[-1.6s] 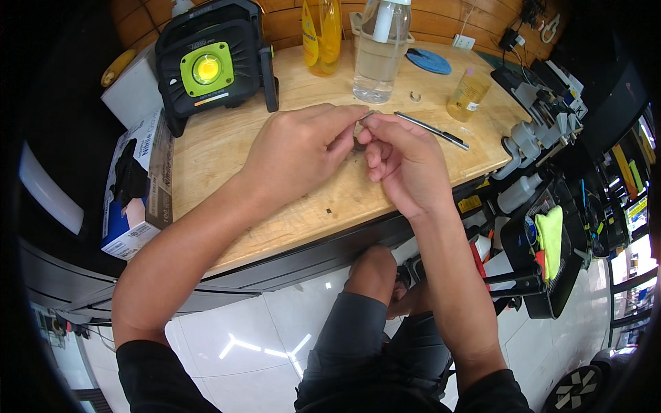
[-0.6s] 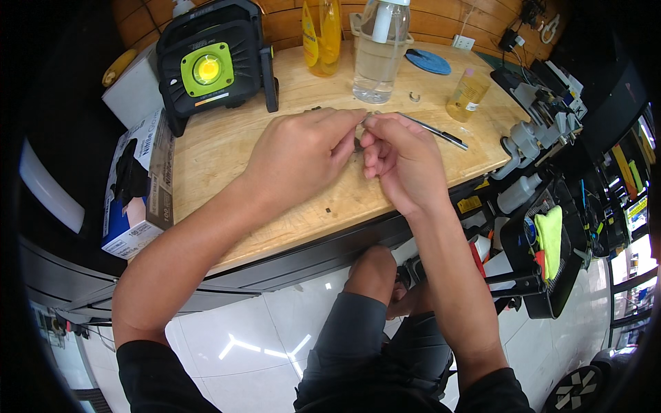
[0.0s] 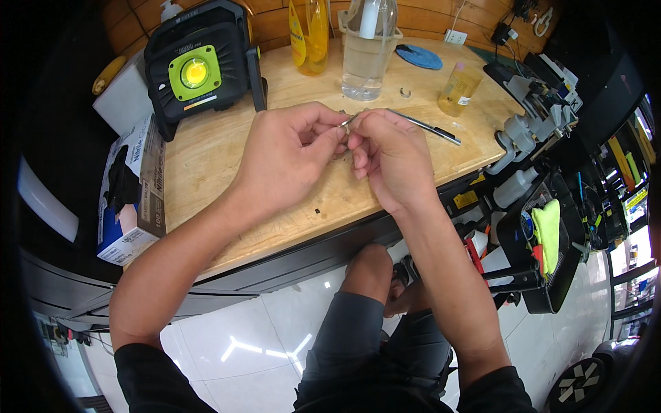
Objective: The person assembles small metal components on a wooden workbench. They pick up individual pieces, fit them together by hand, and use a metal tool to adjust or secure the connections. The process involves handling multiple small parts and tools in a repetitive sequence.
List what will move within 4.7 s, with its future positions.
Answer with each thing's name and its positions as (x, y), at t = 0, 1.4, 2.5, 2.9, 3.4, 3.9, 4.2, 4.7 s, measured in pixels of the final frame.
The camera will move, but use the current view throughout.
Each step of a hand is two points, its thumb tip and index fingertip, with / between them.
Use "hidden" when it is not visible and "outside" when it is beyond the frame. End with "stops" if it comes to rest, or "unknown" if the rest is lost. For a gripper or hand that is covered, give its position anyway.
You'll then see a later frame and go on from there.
small metal letter piece: (348, 122) (344, 120) (348, 128) (348, 120) (345, 122) (340, 125) (345, 125) (332, 133)
left hand: (338, 131)/(347, 129) (338, 127)/(340, 130) (342, 133)/(346, 136) (343, 123)/(347, 129) (340, 133)/(338, 115) (329, 124)/(327, 121) (326, 129)/(329, 123) (314, 141)/(316, 132)
right hand: (359, 122)/(355, 129) (360, 123)/(354, 131) (353, 91)/(358, 109) (368, 90)/(368, 112) (351, 123)/(352, 137) (346, 110)/(346, 133) (350, 110)/(350, 136) (337, 115)/(335, 140)

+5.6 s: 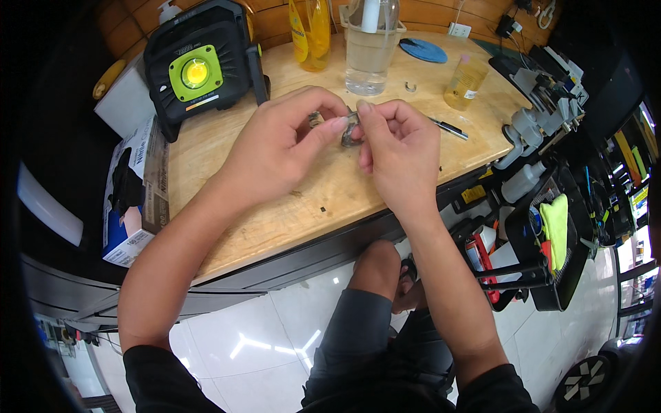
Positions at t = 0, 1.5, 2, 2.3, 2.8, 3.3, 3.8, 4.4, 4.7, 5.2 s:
left hand: (338, 130)/(335, 120) (334, 133)/(334, 123) (318, 136)/(308, 136) (336, 114)/(305, 135) (328, 114)/(303, 124) (343, 129)/(333, 129) (336, 138)/(335, 129) (331, 130)/(317, 141) (348, 124)/(337, 137) (351, 129)/(346, 144)

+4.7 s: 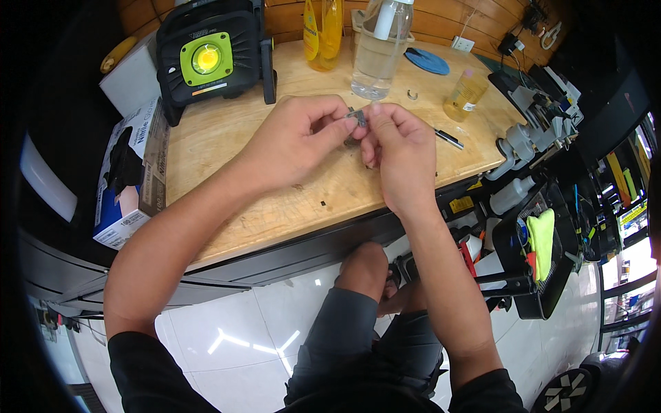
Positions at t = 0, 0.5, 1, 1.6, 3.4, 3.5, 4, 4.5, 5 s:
small metal letter piece: (358, 118) (355, 119) (353, 112) (340, 128) (346, 138) stops
slim metal utility knife: (441, 133) (441, 133) (441, 133) (425, 128) (389, 144) stops
left hand: (354, 124)/(341, 136) (356, 129)/(350, 142) (343, 109)/(337, 135) (338, 109)/(336, 141) (340, 129)/(346, 130) stops
right hand: (369, 105)/(361, 119) (364, 107)/(358, 122) (370, 113)/(354, 113) (438, 138)/(439, 131) (423, 150)/(411, 135) (424, 150)/(411, 136) unknown

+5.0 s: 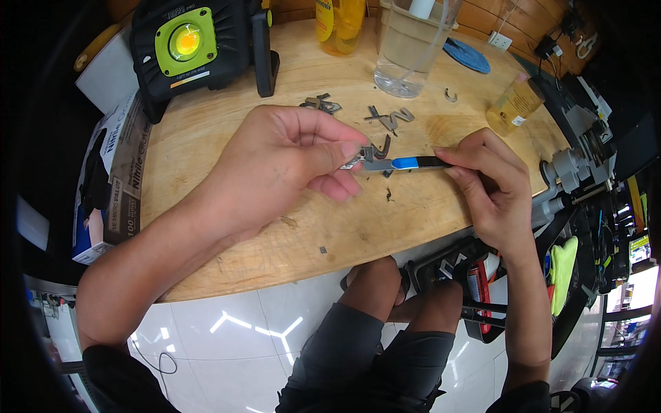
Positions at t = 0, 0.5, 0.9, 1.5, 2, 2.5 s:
slim metal utility knife: (418, 162) (415, 160) (414, 159) (445, 152) (424, 159) (418, 162)

